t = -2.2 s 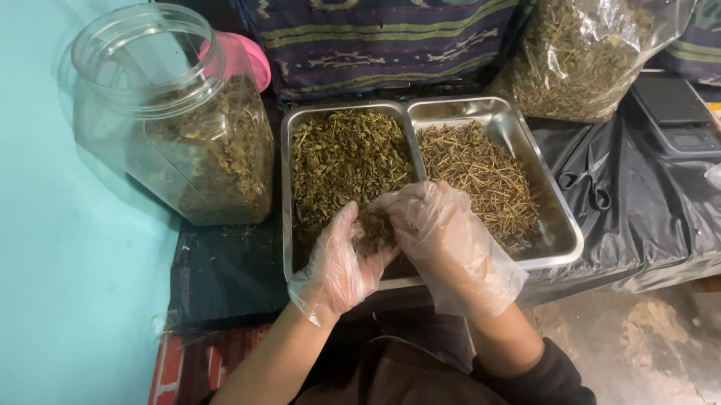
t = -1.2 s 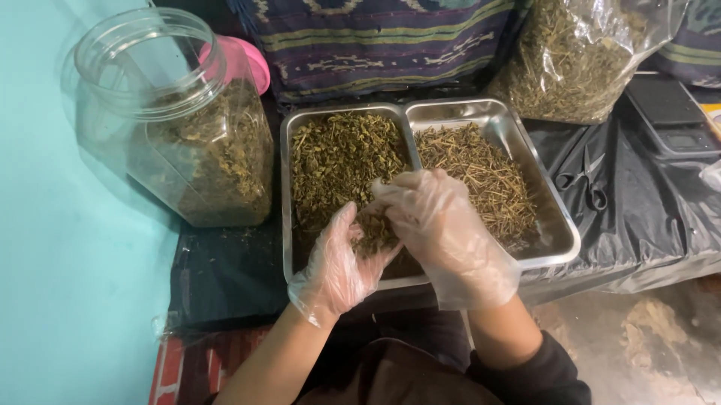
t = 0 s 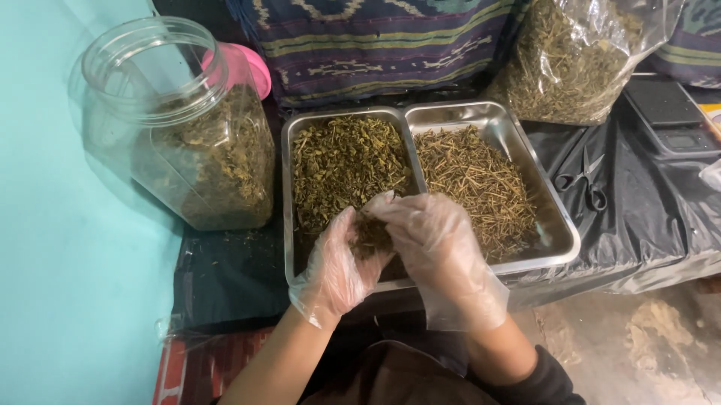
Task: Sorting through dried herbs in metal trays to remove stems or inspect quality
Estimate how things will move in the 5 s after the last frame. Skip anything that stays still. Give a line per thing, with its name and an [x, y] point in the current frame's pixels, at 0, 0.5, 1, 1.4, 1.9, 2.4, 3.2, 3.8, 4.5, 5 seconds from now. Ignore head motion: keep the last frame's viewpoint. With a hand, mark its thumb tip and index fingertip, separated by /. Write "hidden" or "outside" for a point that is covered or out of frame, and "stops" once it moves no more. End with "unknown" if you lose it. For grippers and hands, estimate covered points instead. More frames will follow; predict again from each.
left hand: [354, 201]/[383, 197] [355, 213]/[381, 194] [356, 205]/[381, 194] [350, 208]/[381, 198] [347, 204]/[371, 191] [188, 38]/[205, 81] outside/[178, 10] [384, 202]/[389, 171] [360, 207]/[372, 181] [354, 168]/[352, 164]
right hand: [391, 231]/[382, 214] [378, 253]/[384, 257] [384, 207]/[385, 203] [369, 246]/[364, 229] [403, 210]/[403, 209] [385, 230]/[385, 237] [392, 246]/[386, 238] [394, 247]/[390, 239] [395, 241]/[387, 237] [393, 240]/[387, 234]

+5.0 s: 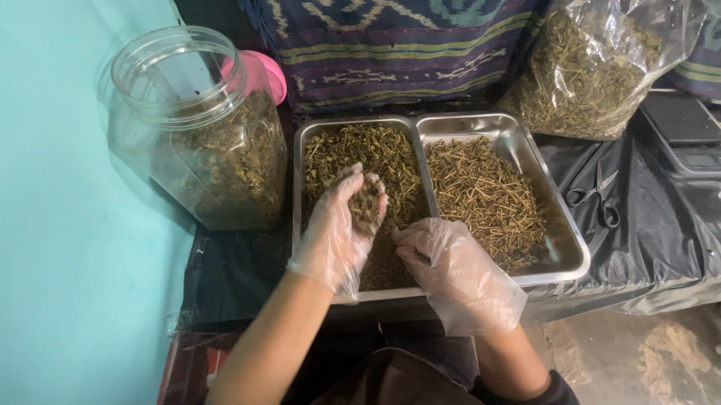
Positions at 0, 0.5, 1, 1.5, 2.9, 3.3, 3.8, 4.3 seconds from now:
handful of dried herbs: [365, 205] [372, 230] [372, 234] [379, 237] [374, 240] [378, 237] [363, 240] [357, 245]
left hand: [363, 177]/[361, 172] [349, 202]/[369, 200] [350, 211]/[375, 204] [353, 222]/[385, 218] [341, 206]/[383, 203] [344, 206]/[381, 205] [334, 193]/[391, 197] [341, 184]/[393, 200]
right hand: [398, 249]/[392, 243] [407, 239]/[400, 223] [403, 241]/[399, 216] [409, 231]/[398, 218] [410, 249]/[403, 240] [467, 198]/[465, 192] [374, 255]/[368, 246] [357, 239]/[354, 229]

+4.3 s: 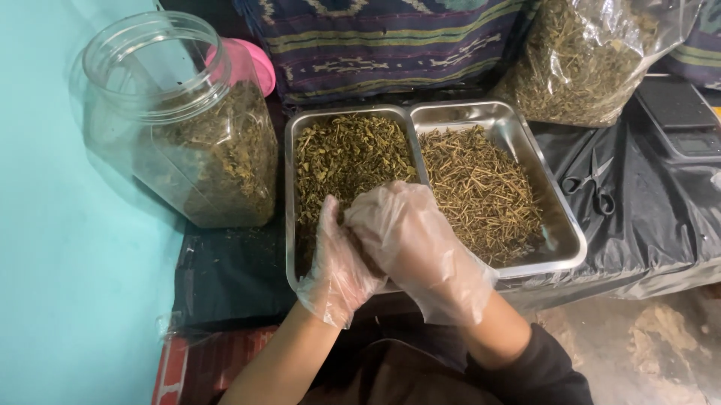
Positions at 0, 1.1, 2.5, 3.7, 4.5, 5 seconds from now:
handful of dried herbs: [354, 240] [376, 231] [362, 243] [376, 232] stops
left hand: [335, 177]/[390, 192] [329, 195]/[378, 193] [345, 179]/[389, 181] [338, 202]/[383, 196] [353, 212]/[379, 210] [354, 210]/[383, 215]
right hand: [353, 233]/[350, 223] [462, 204]/[455, 196] [361, 235]/[361, 226] [418, 224]/[409, 205] [398, 229]/[392, 214] [391, 231]/[398, 215]

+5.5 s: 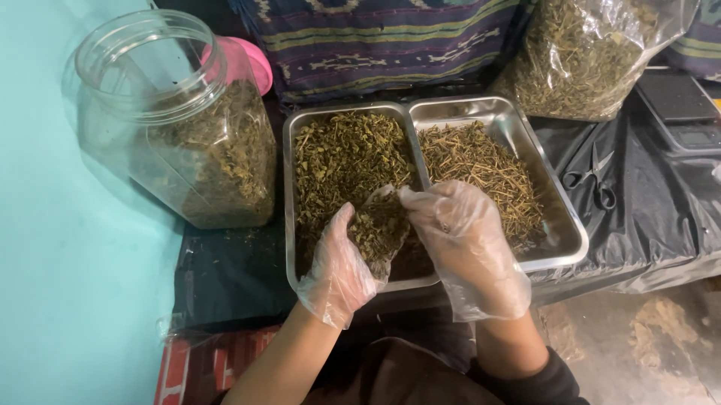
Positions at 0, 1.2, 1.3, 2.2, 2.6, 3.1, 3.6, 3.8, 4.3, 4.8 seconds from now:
left hand: [357, 198]/[380, 213] [350, 210]/[370, 227] [351, 205]/[373, 222] [356, 198]/[383, 215] [360, 187]/[383, 207] [352, 206]/[387, 201] [358, 196]/[390, 193] [359, 198]/[381, 206] [352, 210]/[377, 215] [361, 194]/[382, 203]
right hand: [412, 213]/[413, 202] [381, 202]/[382, 191] [384, 196]/[382, 190] [382, 220]/[374, 200] [393, 213]/[386, 206] [434, 207]/[426, 199] [385, 243]/[381, 235] [372, 225]/[373, 219] [382, 232]/[387, 212] [389, 207]/[389, 197]

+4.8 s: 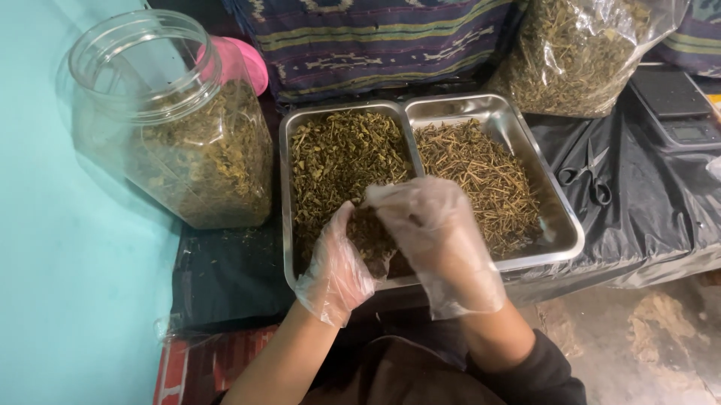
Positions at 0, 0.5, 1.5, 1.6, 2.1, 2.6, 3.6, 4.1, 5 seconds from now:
left hand: [358, 192]/[379, 201] [347, 210]/[372, 213] [358, 202]/[377, 213] [355, 202]/[376, 215] [346, 203]/[378, 195] [353, 201]/[377, 198] [361, 211]/[385, 205] [355, 194]/[381, 194] [359, 203]/[385, 192]
right hand: [386, 205]/[385, 194] [433, 217]/[429, 198] [398, 203]/[388, 199] [405, 205]/[397, 205] [391, 267]/[387, 241] [371, 210]/[373, 191] [380, 233]/[370, 218] [382, 226]/[381, 220] [465, 194]/[462, 182]

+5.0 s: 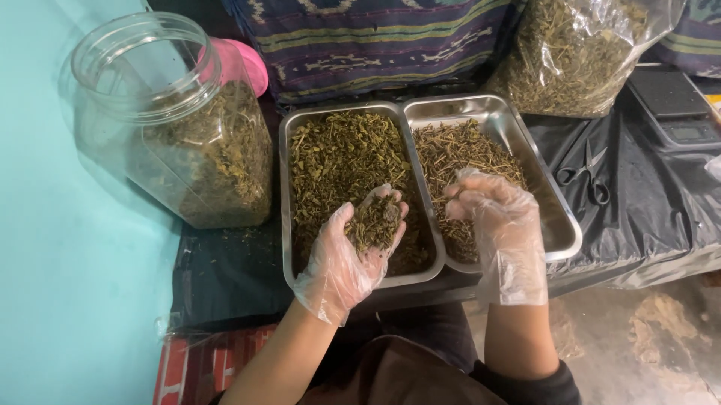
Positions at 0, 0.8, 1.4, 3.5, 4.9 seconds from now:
handful of dried herbs: [373, 224] [363, 231] [367, 229] [356, 240] [367, 230]
left hand: [358, 202]/[384, 191] [356, 201]/[380, 198] [354, 192]/[382, 197] [326, 196]/[375, 202] [336, 200]/[379, 209]
right hand: [463, 193]/[460, 181] [388, 232]/[383, 222] [374, 214]/[366, 211] [373, 229]/[369, 221] [390, 213]/[385, 196]

